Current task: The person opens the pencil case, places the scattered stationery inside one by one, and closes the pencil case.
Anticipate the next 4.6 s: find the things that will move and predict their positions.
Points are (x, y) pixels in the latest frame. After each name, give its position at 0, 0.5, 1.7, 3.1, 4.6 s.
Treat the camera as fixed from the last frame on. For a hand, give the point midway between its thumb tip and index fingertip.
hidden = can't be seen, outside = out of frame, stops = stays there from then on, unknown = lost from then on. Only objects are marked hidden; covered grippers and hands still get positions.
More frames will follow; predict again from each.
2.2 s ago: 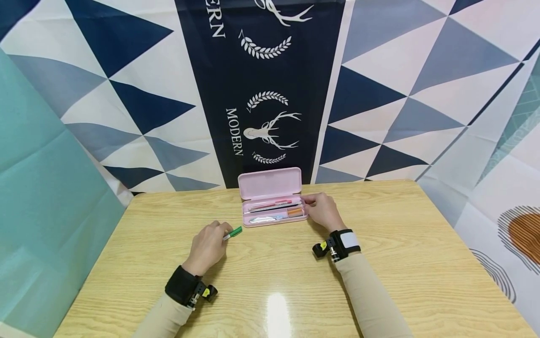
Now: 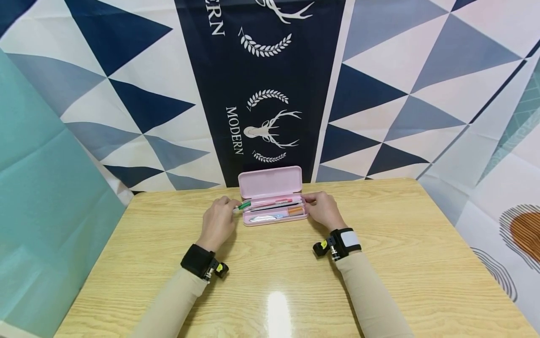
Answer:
white marker with green cap: (237, 209) (248, 204) (268, 200) (272, 200) (267, 201)
left hand: (243, 210) (256, 205) (275, 200) (279, 202) (254, 201)

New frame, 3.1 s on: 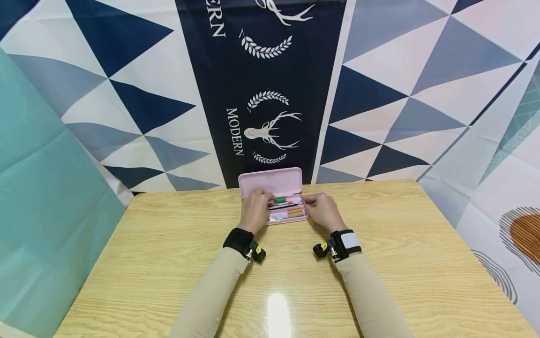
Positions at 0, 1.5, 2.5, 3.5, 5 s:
left hand: (279, 203) (254, 202) (256, 210) (256, 215) (256, 215)
right hand: (311, 202) (311, 201) (311, 201) (311, 202) (298, 172)

